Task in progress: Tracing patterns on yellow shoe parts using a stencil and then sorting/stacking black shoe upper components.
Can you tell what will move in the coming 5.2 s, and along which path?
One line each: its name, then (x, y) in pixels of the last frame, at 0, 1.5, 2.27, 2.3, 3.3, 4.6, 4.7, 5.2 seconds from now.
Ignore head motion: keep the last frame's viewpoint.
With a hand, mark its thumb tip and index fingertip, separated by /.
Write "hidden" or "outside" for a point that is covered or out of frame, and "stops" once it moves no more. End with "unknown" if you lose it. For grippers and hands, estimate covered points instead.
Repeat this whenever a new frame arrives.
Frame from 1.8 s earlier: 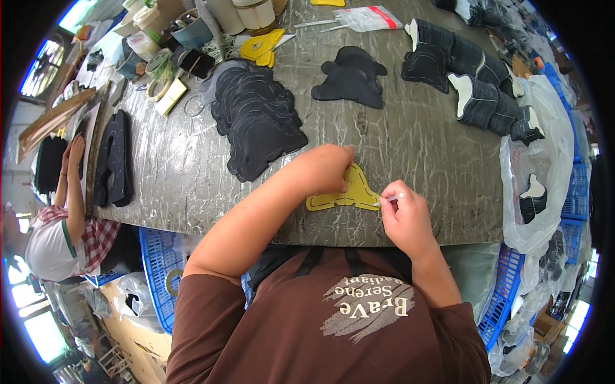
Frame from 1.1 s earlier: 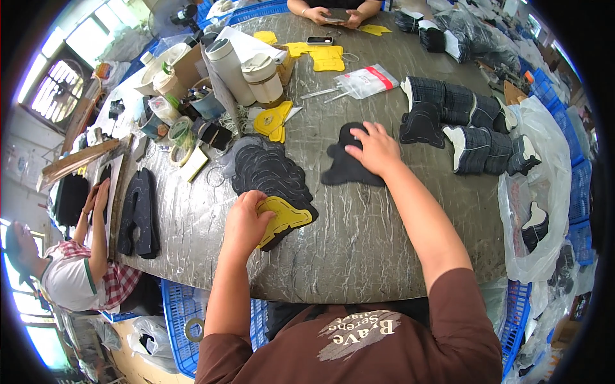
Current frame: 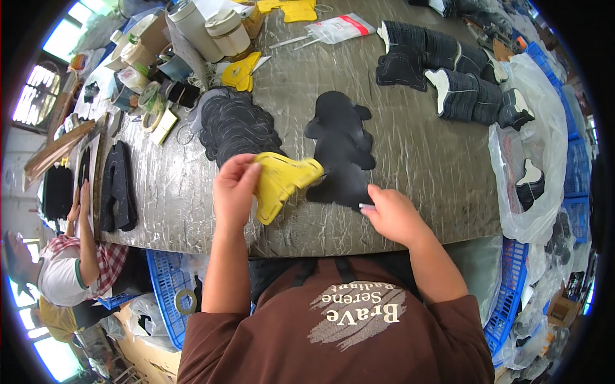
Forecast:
yellow slotted stencil: (281, 180) (341, 201) (328, 204) (328, 204) (335, 204) (343, 201) stops
thin white marking pen: (366, 206) (371, 221) (344, 203) (341, 204) (346, 175) (373, 177) (378, 181) (388, 207)
left hand: (257, 166)/(257, 159) (321, 228)/(325, 215) (356, 264)/(346, 225) (357, 265)/(346, 226) (357, 259)/(349, 217) stops
right hand: (365, 208)/(370, 193) (364, 225)/(367, 208) (337, 204)/(339, 205) (332, 207)/(334, 207) (336, 180)/(342, 179) (362, 178)/(367, 179) (366, 182)/(370, 183) (378, 206)/(381, 207)

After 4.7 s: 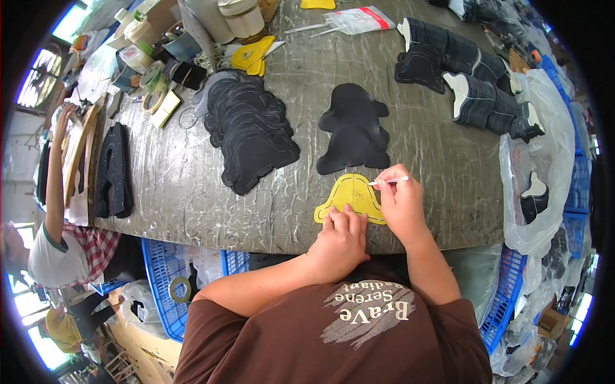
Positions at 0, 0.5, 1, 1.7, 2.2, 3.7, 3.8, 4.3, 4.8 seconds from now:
yellow slotted stencil: (352, 197) (352, 197) (352, 197) (356, 198) (362, 197) (357, 201) (358, 201) (357, 201) (241, 146)
thin white marking pen: (390, 180) (397, 208) (405, 227) (362, 223) (338, 222) (388, 214) (394, 216) (406, 172) (376, 157)
left hand: (361, 257)/(359, 216) (361, 258)/(359, 216) (359, 257)/(358, 216) (346, 203)/(348, 191) (347, 203)/(348, 191) (345, 204)/(348, 190) (346, 203)/(351, 187) (345, 198)/(360, 172) (227, 134)/(224, 129)
right hand: (378, 181)/(382, 183) (388, 206)/(391, 207) (396, 222)/(399, 223) (352, 224)/(357, 221) (331, 222)/(334, 220) (378, 214)/(382, 214) (383, 215)/(388, 216) (404, 179)/(400, 174) (370, 169)/(379, 152)

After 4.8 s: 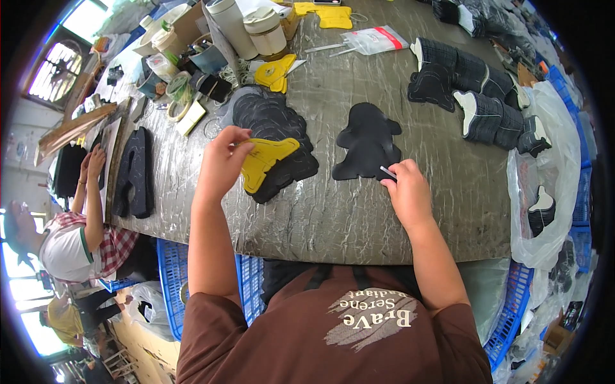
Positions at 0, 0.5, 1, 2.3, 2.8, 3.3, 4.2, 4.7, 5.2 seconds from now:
yellow slotted stencil: (263, 158) (240, 177) (303, 198) (356, 206) (357, 206) (355, 206) (352, 208) (354, 207) (356, 205)
thin white marking pen: (388, 173) (385, 175) (383, 215) (380, 223) (380, 224) (384, 198) (359, 190) (365, 181) (374, 177)
black shoe upper piece: (367, 160) (363, 164) (357, 208) hidden hidden hidden hidden hidden hidden
left hand: (250, 146)/(248, 141) (220, 163)/(222, 160) (292, 172)/(295, 169) (336, 229)/(336, 215) (338, 232)/(344, 216) (366, 264)/(357, 222) stops
right hand: (382, 184)/(391, 169) (382, 179)/(390, 172) (372, 230)/(385, 213) (375, 234)/(381, 217) (375, 233)/(381, 216) (370, 201)/(374, 200) (352, 193)/(357, 191) (354, 185)/(360, 183) (366, 177)/(372, 177)

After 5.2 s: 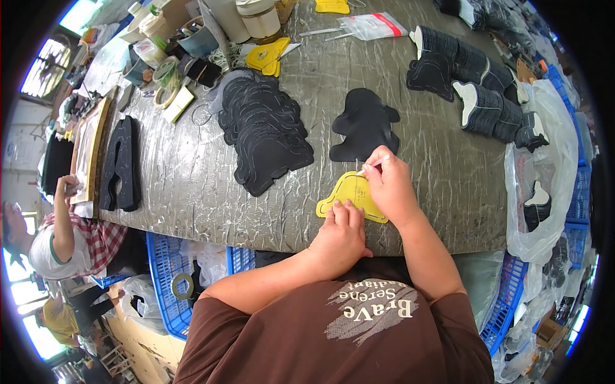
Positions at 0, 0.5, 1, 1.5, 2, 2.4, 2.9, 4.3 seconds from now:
thin white marking pen: (373, 165) (376, 167) (393, 186) (403, 212) (401, 228) (400, 218) (339, 212) (374, 209)
right hand: (364, 165)/(371, 166) (368, 168)/(374, 168) (383, 186)/(388, 185) (394, 209)/(397, 210) (393, 225)/(398, 226) (390, 217)/(396, 218) (333, 214)/(339, 212) (364, 207)/(370, 207)

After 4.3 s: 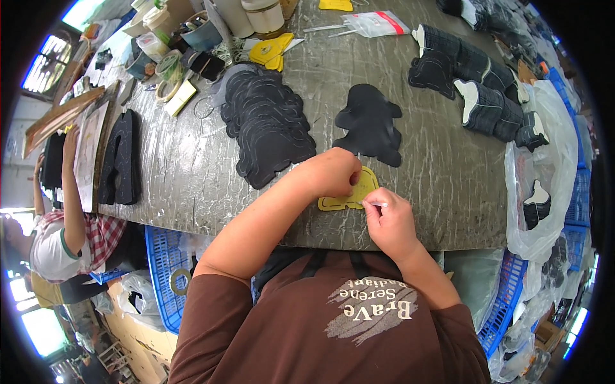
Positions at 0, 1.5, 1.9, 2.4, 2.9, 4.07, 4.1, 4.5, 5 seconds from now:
yellow slotted stencil: (357, 190) (279, 148) (350, 190) (349, 190) (350, 190) (336, 193) (336, 192) (343, 192) (349, 190)
thin white marking pen: (375, 204) (386, 160) (378, 198) (376, 206) (376, 207) (342, 188) (343, 186) (356, 165) (365, 158)
black shoe upper piece: (369, 140) (361, 157) (360, 210) hidden hidden hidden hidden hidden hidden
left hand: (344, 193)/(348, 183) (267, 145)/(261, 133) (341, 180)/(337, 161) (327, 218)/(329, 200) (329, 217)/(332, 203) (361, 250)/(349, 214) (361, 249)/(350, 213) (362, 247)/(355, 205) (362, 247)/(360, 205)
right hand: (365, 202)/(372, 202) (378, 182)/(387, 167) (368, 217)/(378, 196) (371, 218)/(376, 201) (372, 218)/(377, 201) (337, 191)/(341, 190) (337, 189)/(342, 187) (345, 170)/(350, 168) (356, 159)/(363, 156)

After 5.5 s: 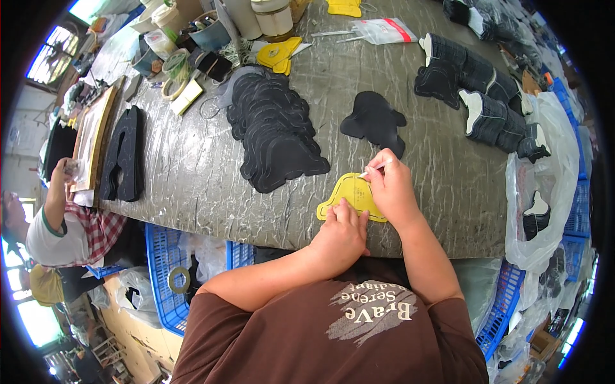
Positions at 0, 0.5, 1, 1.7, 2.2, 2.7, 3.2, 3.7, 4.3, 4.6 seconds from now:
thin white marking pen: (378, 168) (391, 184) (400, 212) (398, 225) (346, 217) (340, 217) (369, 204) (370, 207) (383, 210) (399, 216)
left hand: (362, 253)/(361, 212) (361, 253)/(360, 212) (358, 254)/(358, 213) (352, 219)/(350, 202) (347, 200)/(348, 190) (347, 201)/(348, 190) (348, 202)/(347, 192) (346, 202)/(346, 192) (345, 202)/(346, 192) (346, 202)/(356, 177)
right hand: (366, 167)/(373, 167) (381, 184)/(387, 183) (391, 209)/(396, 211) (390, 223)/(397, 224) (338, 221)/(345, 218) (333, 219)/(338, 217) (359, 206)/(364, 206) (361, 208)/(368, 207) (372, 210)/(380, 209) (391, 215)/(395, 216)

